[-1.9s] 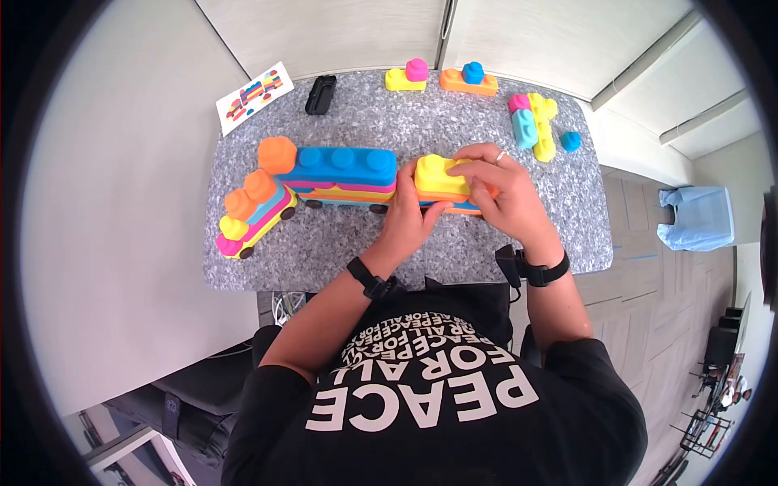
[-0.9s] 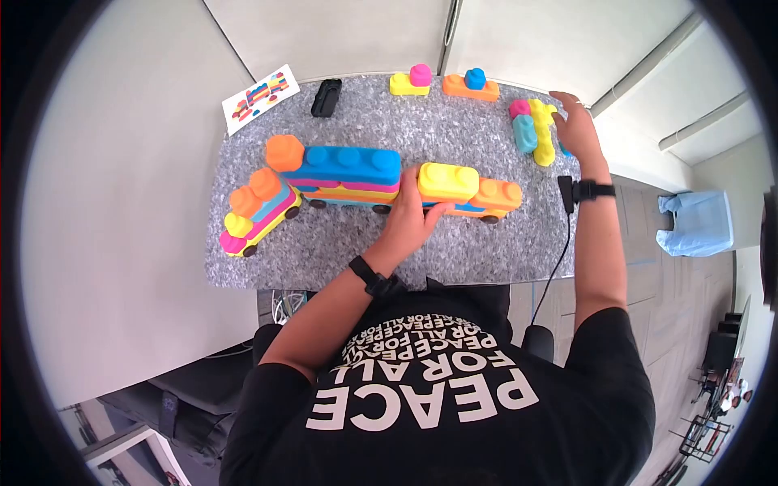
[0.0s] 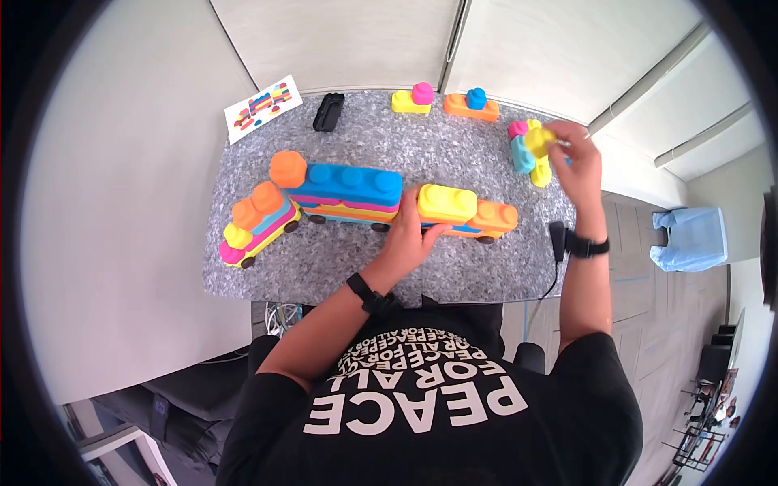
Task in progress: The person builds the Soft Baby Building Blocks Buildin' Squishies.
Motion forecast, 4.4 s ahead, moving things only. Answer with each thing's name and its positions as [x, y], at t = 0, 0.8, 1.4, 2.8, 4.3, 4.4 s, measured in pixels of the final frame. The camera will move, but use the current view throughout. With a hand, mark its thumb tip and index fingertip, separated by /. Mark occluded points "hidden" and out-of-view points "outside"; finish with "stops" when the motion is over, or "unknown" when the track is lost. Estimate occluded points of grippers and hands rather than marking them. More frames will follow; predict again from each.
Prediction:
small yellow one-stud block: [539, 141] [490, 207] stops
small blue one-stud block: [564, 169] [564, 169] [564, 169] [572, 161] [511, 209] [512, 209]
right hand: [549, 144]/[548, 125] [492, 220]/[493, 201] [483, 227]/[485, 192] [566, 164]/[574, 148] [482, 227]/[489, 195] [482, 227]/[489, 196]

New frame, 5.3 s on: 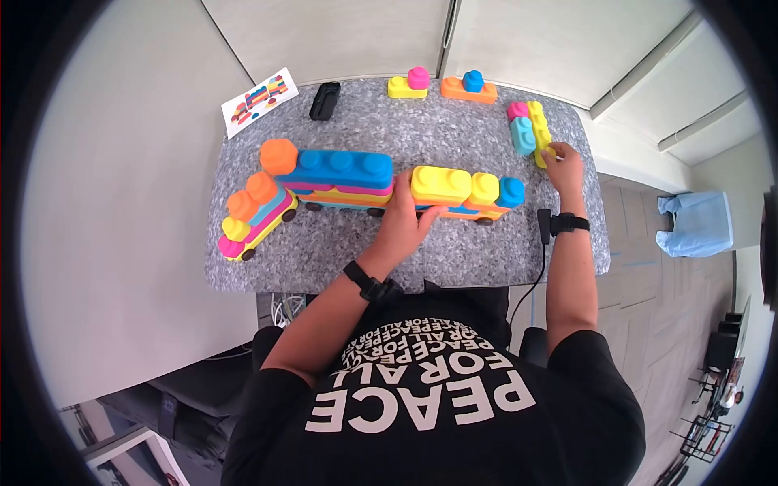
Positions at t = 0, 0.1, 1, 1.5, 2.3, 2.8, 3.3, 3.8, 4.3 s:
long yellow four-stud block: [541, 134] [550, 135] [480, 173] [479, 176] [473, 180] [475, 178] [472, 184] stops
light blue two-stud block: [523, 135] [523, 135] [523, 135] [523, 135] [523, 135] [523, 135] [523, 134] [538, 133] [485, 162]
left hand: [441, 207]/[418, 170] [441, 206]/[418, 170] [448, 200]/[426, 144] [452, 203]/[433, 151] [464, 203]/[450, 151] [461, 202]/[462, 159] [439, 195]/[452, 147] [426, 190]/[430, 156] [429, 190]/[432, 157]
right hand: [545, 151]/[551, 144] [563, 150]/[567, 145] [506, 191]/[517, 159] [489, 209]/[518, 169] [511, 180]/[512, 166] [510, 177]/[506, 168] [516, 152]/[528, 126] [541, 147]/[555, 147] [499, 182]/[492, 156]

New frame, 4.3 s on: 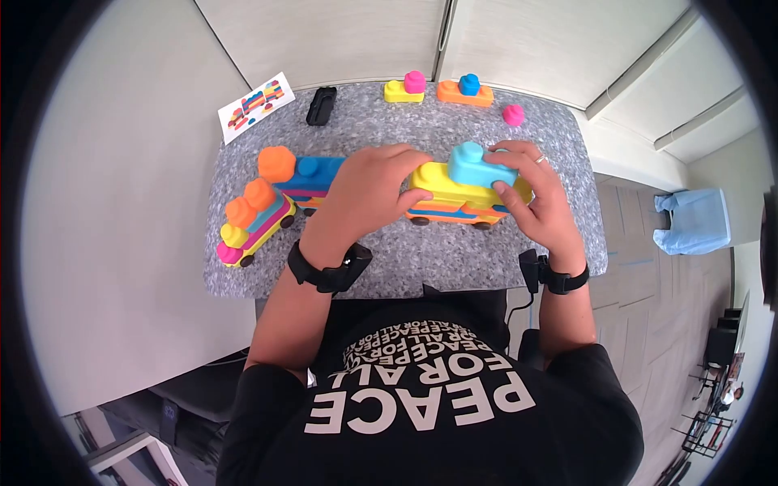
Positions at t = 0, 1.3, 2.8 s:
small pink one-stud block: [513, 115] [513, 115] [527, 186]
right hand: [497, 187]/[489, 161] [518, 125]/[521, 95] [521, 209]/[543, 167]

